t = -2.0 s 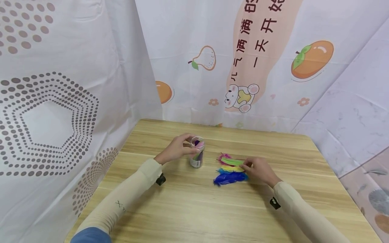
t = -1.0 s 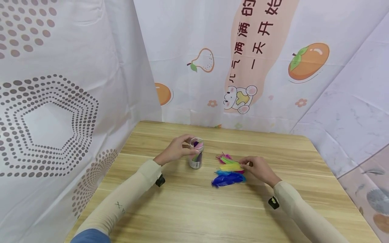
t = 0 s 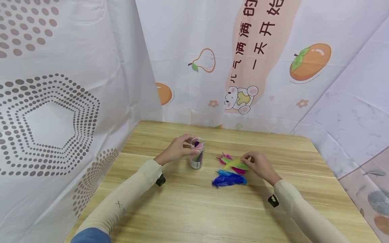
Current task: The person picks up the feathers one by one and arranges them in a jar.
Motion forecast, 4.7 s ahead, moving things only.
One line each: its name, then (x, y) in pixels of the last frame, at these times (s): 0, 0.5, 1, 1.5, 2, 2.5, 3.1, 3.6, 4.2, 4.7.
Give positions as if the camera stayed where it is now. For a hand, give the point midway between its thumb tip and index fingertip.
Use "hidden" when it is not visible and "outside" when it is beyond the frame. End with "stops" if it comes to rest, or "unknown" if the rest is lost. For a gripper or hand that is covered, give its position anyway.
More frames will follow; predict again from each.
yellow feather: (233, 163) (231, 156) (229, 150) (227, 145) (222, 136) (216, 134) (211, 131) (205, 137) (198, 143) (196, 146)
right hand: (241, 162) (241, 155) (238, 148) (237, 142) (233, 135) (227, 132) (223, 129) (214, 134) (204, 140) (198, 142)

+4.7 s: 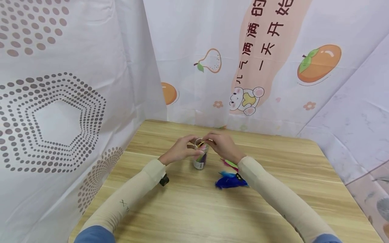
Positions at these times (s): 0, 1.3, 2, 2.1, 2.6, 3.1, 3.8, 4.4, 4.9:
dark blue feather: (232, 182) (232, 182) (232, 182) (232, 182) (233, 183) (233, 182) (232, 186) (244, 184) (242, 184)
right hand: (202, 142) (217, 146) (235, 169) (236, 172) (236, 182) (236, 183) (238, 183) (242, 178) (236, 173)

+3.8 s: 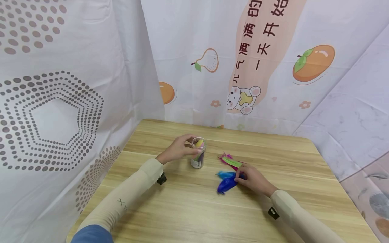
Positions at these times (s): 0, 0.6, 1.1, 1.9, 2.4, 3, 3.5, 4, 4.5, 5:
dark blue feather: (229, 184) (240, 181) (239, 182) (239, 183) (237, 183) (239, 176) (237, 167) (232, 156) (228, 148) (225, 140)
right hand: (235, 181) (239, 176) (233, 171) (234, 170) (237, 171) (243, 162) (243, 156) (242, 149) (241, 144) (239, 137)

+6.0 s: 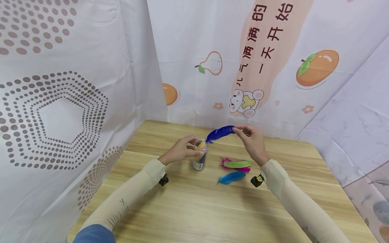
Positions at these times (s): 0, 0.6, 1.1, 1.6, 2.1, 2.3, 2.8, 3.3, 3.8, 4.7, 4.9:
dark blue feather: (219, 133) (206, 138) (201, 145) stops
right hand: (234, 129) (218, 133) (209, 139) (201, 144) (198, 146) (198, 146) (209, 144) (221, 154) (231, 163) (239, 175) (239, 176)

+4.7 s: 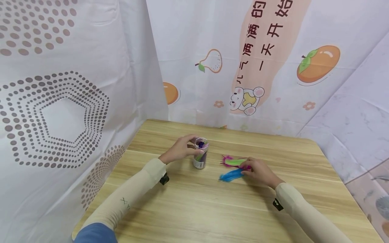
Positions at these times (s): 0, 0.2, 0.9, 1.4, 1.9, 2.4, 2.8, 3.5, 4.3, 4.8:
light blue feather: (232, 175) (232, 175) (231, 175) (231, 174) (231, 169) (232, 163) (233, 157) (233, 149) (229, 141) (226, 137)
right hand: (241, 172) (240, 174) (240, 175) (242, 174) (242, 169) (244, 164) (245, 159) (247, 151) (244, 144) (240, 139)

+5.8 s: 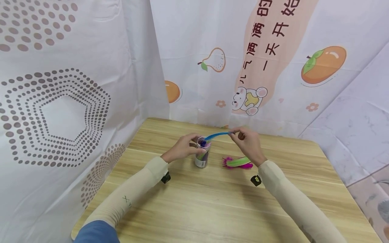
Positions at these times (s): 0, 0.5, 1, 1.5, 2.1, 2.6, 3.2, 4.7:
light blue feather: (217, 134) (212, 136) (208, 140) (205, 143) stops
right hand: (229, 134) (222, 135) (214, 137) (209, 140) (203, 143) (199, 145) (208, 140) (241, 153)

